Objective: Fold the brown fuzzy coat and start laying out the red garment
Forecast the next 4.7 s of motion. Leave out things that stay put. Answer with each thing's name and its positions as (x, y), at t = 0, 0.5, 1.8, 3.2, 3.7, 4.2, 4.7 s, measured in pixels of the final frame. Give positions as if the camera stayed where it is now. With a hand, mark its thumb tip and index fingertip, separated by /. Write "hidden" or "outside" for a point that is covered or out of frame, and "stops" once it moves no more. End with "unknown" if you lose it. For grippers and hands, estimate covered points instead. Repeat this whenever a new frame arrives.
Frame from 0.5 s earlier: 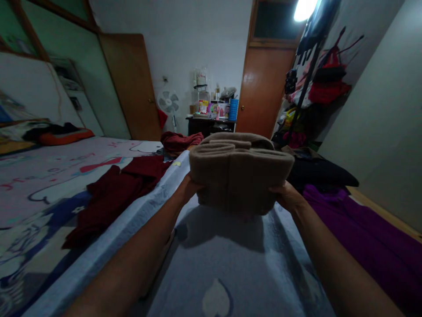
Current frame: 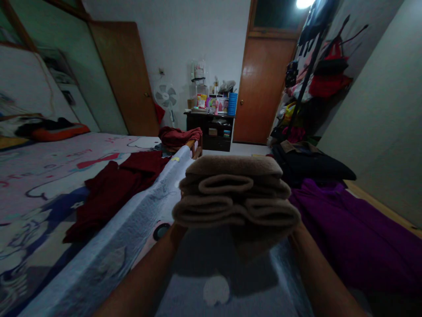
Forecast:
brown fuzzy coat: (235, 197) (231, 230) (228, 238) (231, 241) stops

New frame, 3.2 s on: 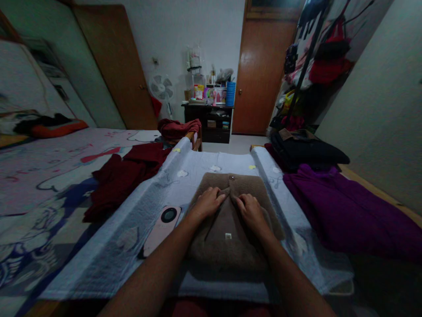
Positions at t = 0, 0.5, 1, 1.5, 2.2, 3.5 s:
left hand: (224, 196)/(221, 195) (221, 193)/(225, 182) (240, 211)/(241, 194) (204, 204)/(200, 193) (191, 218)/(194, 214) (226, 243)/(229, 244)
right hand: (237, 200)/(237, 203) (248, 197)/(246, 198) (251, 203)/(253, 195) (261, 205)/(266, 199) (264, 205)/(262, 204) (255, 191)/(261, 183)

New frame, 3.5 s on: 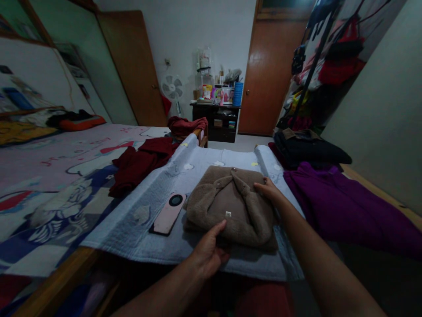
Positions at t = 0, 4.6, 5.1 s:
left hand: (224, 223)/(227, 226) (206, 201)/(206, 199) (199, 195)/(205, 195)
right hand: (254, 184)/(261, 177) (246, 177)/(245, 183) (250, 178)/(244, 185)

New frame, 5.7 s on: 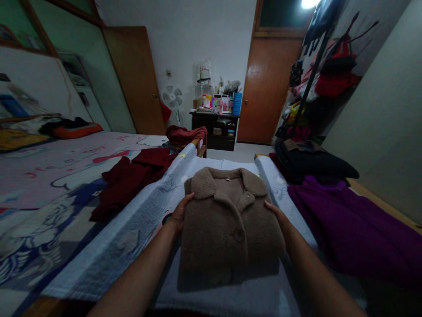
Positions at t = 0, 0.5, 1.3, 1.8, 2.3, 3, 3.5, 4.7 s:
left hand: (196, 195)/(207, 197) (200, 203)/(207, 206) (205, 214)/(199, 193) (224, 216)/(232, 215) (236, 215)/(233, 214) (238, 226)/(237, 209) (239, 226)/(236, 208) (203, 191)/(199, 185)
right hand: (262, 204)/(254, 203) (261, 213)/(252, 214) (258, 212)/(261, 196) (244, 219)/(235, 218) (245, 215)/(244, 219) (240, 203)/(249, 192) (239, 203)/(252, 195) (229, 206)/(236, 198)

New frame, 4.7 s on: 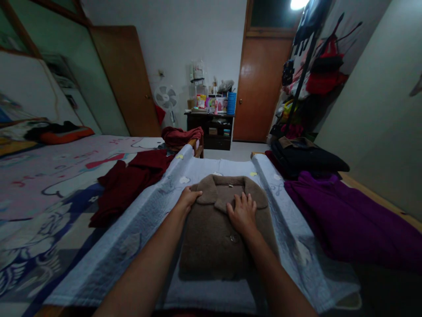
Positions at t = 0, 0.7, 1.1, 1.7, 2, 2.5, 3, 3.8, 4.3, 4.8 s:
left hand: (203, 191)/(198, 186) (202, 191)/(196, 181) (221, 195)/(223, 190) (219, 185)/(214, 173) (218, 184)/(213, 179) (231, 183)/(227, 181) (226, 179)/(229, 176) (230, 217)/(229, 206) stops
right hand: (229, 204)/(235, 196) (226, 207)/(233, 200) (227, 207)/(232, 201) (227, 206)/(232, 202) (228, 206)/(234, 199) (228, 207)/(234, 200) (230, 207)/(240, 195) (250, 220)/(257, 209) (267, 231)/(270, 222) (269, 230)/(272, 220)

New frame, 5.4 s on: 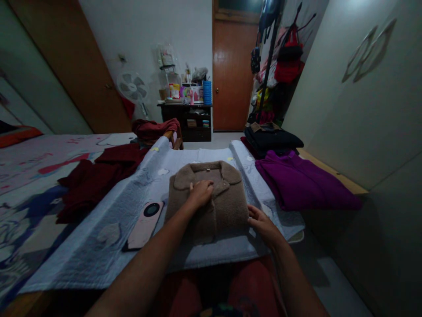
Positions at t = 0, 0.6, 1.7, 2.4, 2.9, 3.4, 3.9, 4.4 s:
left hand: (211, 186)/(214, 185) (220, 183)/(218, 183) (223, 190)/(219, 182) (199, 203)/(195, 192) (187, 201)/(182, 190) (194, 190)/(190, 180) (179, 194)/(171, 187) (179, 190)/(184, 194)
right hand: (246, 220)/(239, 206) (241, 216)/(237, 210) (242, 213)/(244, 202) (204, 201)/(206, 190) (206, 200)/(209, 188) (214, 187)/(216, 180) (230, 187)/(233, 178) unknown

